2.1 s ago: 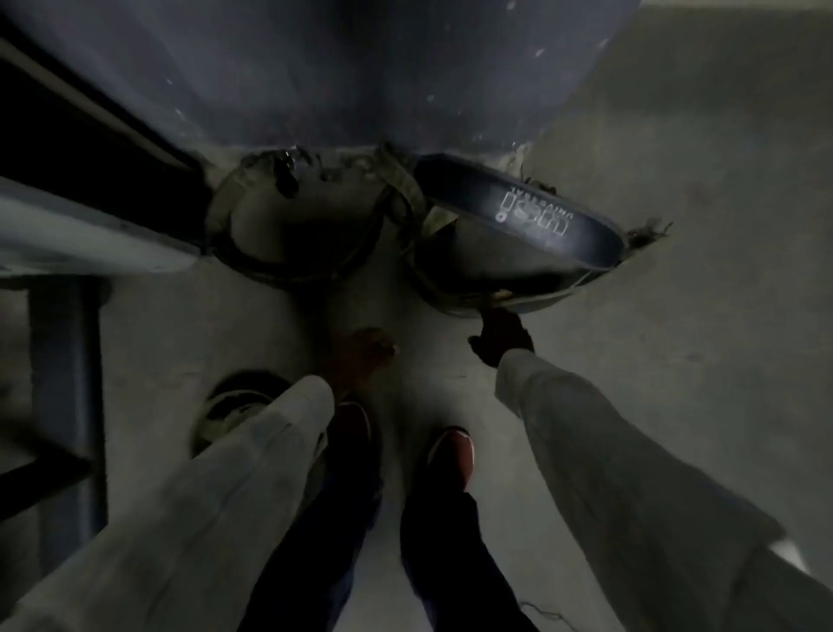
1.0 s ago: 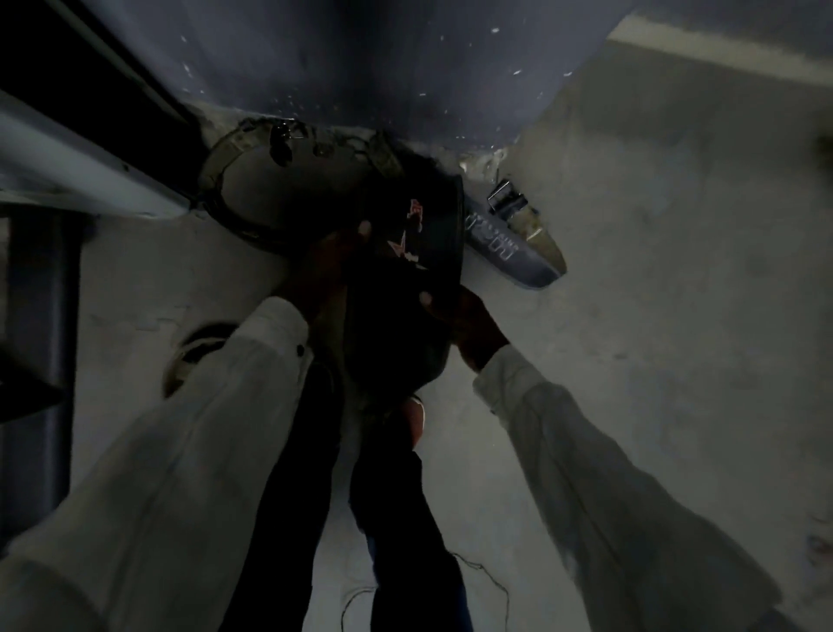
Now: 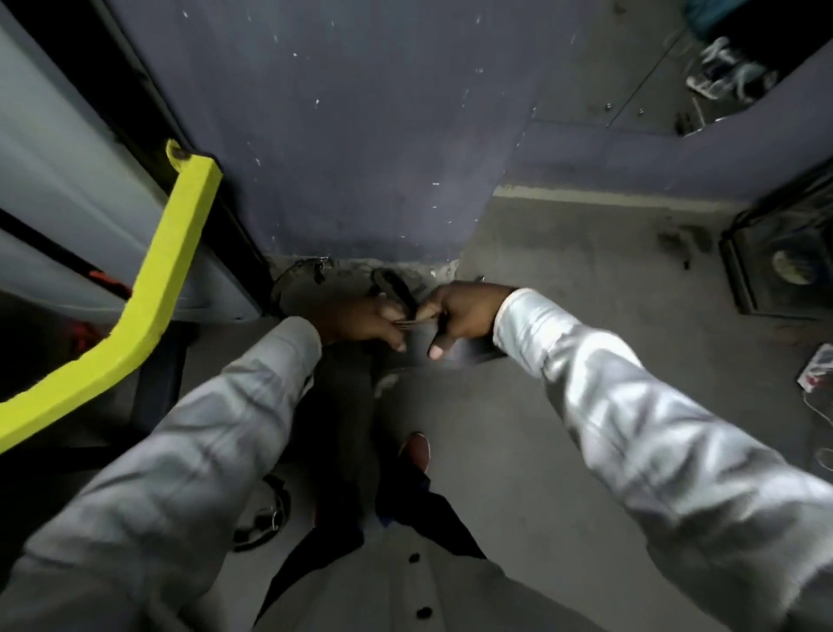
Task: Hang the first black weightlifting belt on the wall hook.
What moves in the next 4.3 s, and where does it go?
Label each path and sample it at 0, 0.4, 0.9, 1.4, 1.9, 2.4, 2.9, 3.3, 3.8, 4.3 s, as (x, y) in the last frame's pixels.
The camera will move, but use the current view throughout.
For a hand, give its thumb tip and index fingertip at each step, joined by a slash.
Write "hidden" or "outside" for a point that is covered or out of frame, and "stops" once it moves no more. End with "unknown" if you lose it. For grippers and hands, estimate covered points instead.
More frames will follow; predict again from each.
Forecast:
black leather weightlifting belt with red logo: (377, 371) (382, 420) (402, 453) (479, 397) (538, 314) (499, 181) (495, 133) (567, 106) (597, 57) outside
left hand: (410, 346)/(409, 343) (419, 373)/(444, 343) (430, 250)/(427, 193) (523, 105)/outside unknown
right hand: (433, 357)/(420, 340) (472, 309)/(502, 305) (445, 283)/(443, 257) outside/(674, 9) unknown

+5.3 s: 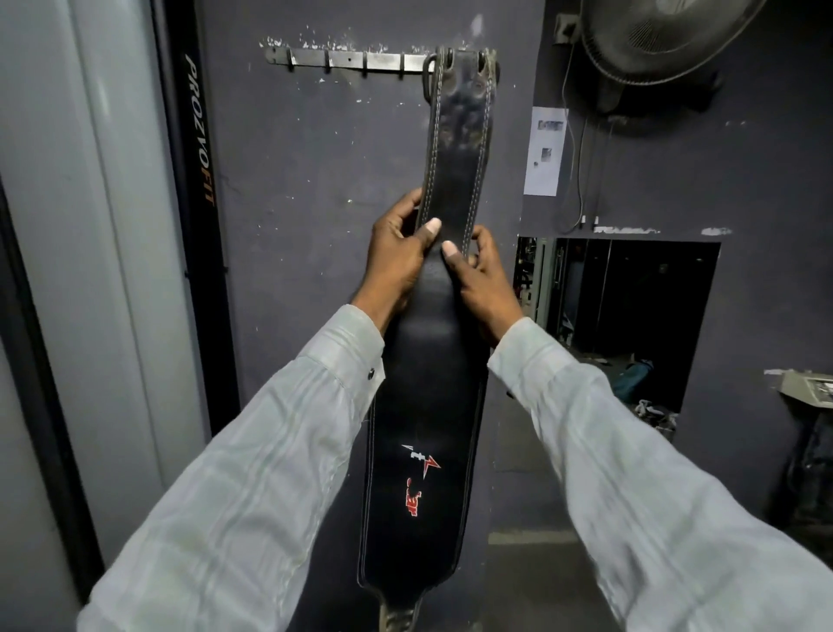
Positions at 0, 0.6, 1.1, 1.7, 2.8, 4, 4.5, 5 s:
black leather weightlifting belt with red logo: (419, 450) (414, 448) (408, 434) (418, 445) (441, 493) (419, 325) (426, 296) (431, 297)
left hand: (437, 230)/(439, 199) (402, 348)/(403, 318) (384, 413)/(387, 378) (381, 491)/(390, 461) (442, 273)/(442, 276) (421, 123)/(422, 127) (425, 81)/(427, 83) (426, 177)/(432, 148)
right hand: (446, 249)/(450, 237) (461, 237)/(469, 225) (448, 226)/(457, 218) (461, 236)/(471, 228) (461, 250)/(462, 249) (432, 135)/(450, 106) (445, 103)/(445, 78) (439, 169)/(444, 151)

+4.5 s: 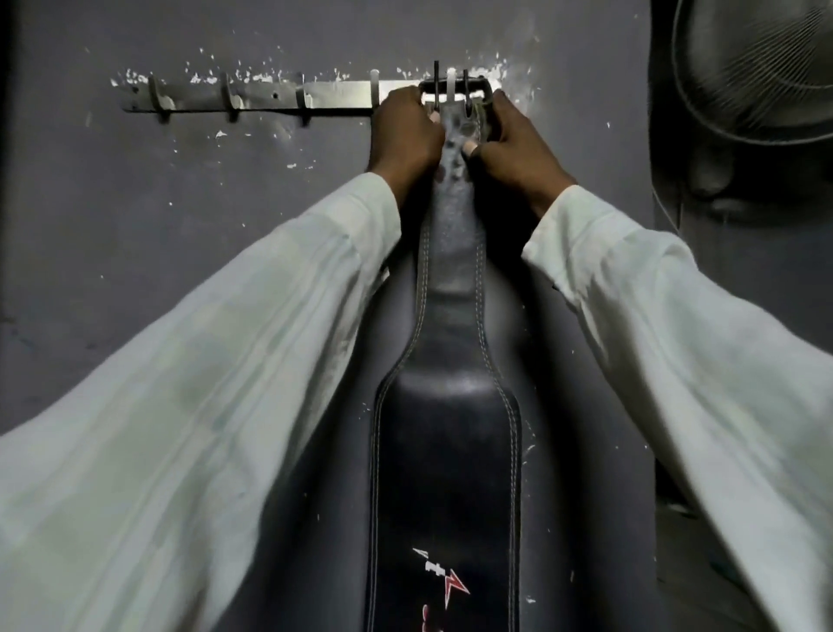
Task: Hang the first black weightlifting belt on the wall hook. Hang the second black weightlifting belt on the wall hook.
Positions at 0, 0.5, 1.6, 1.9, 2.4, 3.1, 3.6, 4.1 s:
black leather weightlifting belt with red logo: (444, 560) (455, 566) (442, 592) (445, 606) outside outside outside outside
left hand: (424, 119)/(427, 125) (431, 304)/(443, 242) (418, 518)/(391, 466) (418, 616)/(390, 539) outside outside outside unknown
right hand: (467, 153)/(464, 113) (461, 285)/(471, 247) (453, 488)/(489, 475) (469, 555)/(512, 569) outside outside outside unknown

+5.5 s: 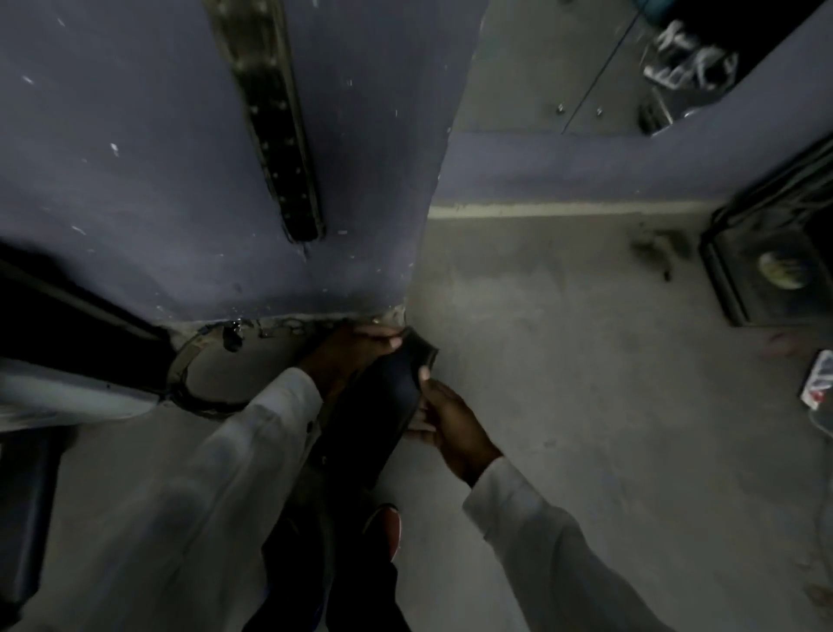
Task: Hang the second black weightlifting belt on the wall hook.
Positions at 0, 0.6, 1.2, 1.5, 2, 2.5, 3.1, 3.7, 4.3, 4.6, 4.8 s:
black USI weightlifting belt: (364, 424) outside hidden hidden hidden hidden hidden hidden hidden hidden hidden
left hand: (398, 346)/(400, 338) (316, 478)/(323, 472) unknown
right hand: (417, 373)/(402, 385) (358, 585)/(366, 580) unknown

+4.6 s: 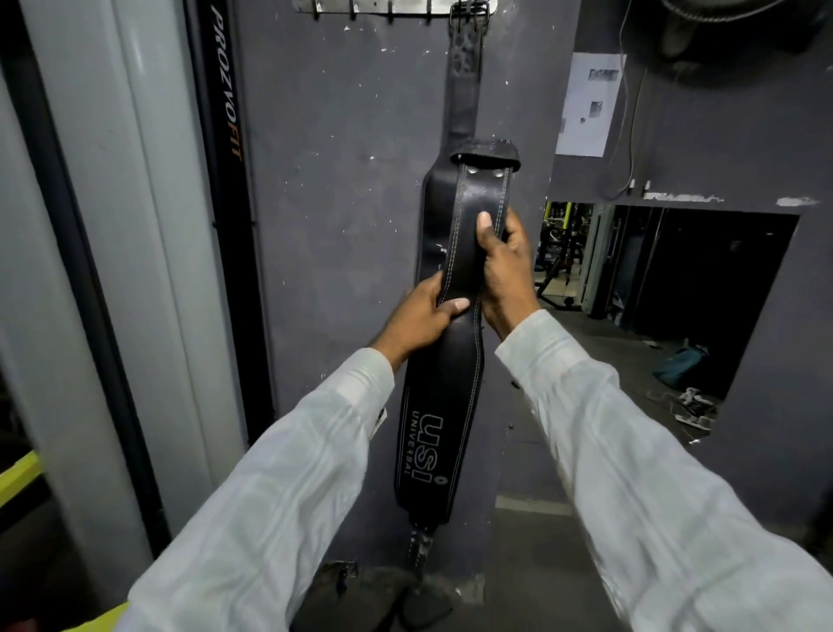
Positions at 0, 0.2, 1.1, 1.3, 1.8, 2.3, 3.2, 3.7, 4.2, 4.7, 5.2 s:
black USI weightlifting belt: (432, 424) (429, 425) (428, 418) (440, 419) (434, 430) (426, 479) (459, 475) (414, 387) (391, 293) (419, 244) (417, 246)
left hand: (464, 302)/(464, 276) (467, 320)/(460, 283) (443, 377)/(437, 329) (439, 412)/(437, 357) (422, 434)/(428, 423) (427, 253)/(437, 261) (444, 263)/(447, 246) (406, 204)/(395, 184) (403, 113)/(400, 98) (411, 26)/(413, 36) (418, 73)/(406, 44)
right hand: (476, 218)/(475, 208) (482, 210)/(482, 199) (503, 203)/(502, 192) (513, 198)/(513, 188) (499, 223)/(497, 212) (434, 299)/(432, 286) (471, 290)/(468, 248) (432, 226)/(446, 184) (426, 133)/(443, 98) (434, 47)/(436, 42) (425, 95)/(440, 65)

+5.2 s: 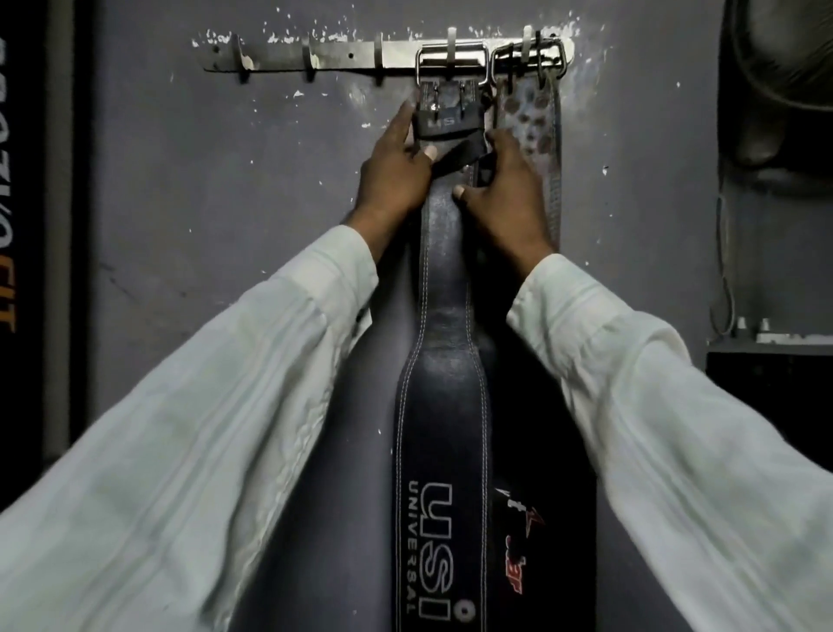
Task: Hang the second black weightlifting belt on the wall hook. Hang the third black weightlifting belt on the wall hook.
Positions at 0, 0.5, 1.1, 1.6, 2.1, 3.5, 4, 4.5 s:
black USI weightlifting belt: (442, 502) (435, 520) (439, 517) (436, 510) (439, 508) hidden hidden hidden
left hand: (436, 154)/(411, 109) (425, 426)/(417, 362) (433, 494)/(400, 427) (431, 574)/(388, 491) (432, 627)/(389, 540) unknown
right hand: (453, 191)/(479, 142) (442, 407)/(460, 357) (453, 475)/(487, 440) (446, 555)/(481, 522) (443, 611)/(482, 581) unknown

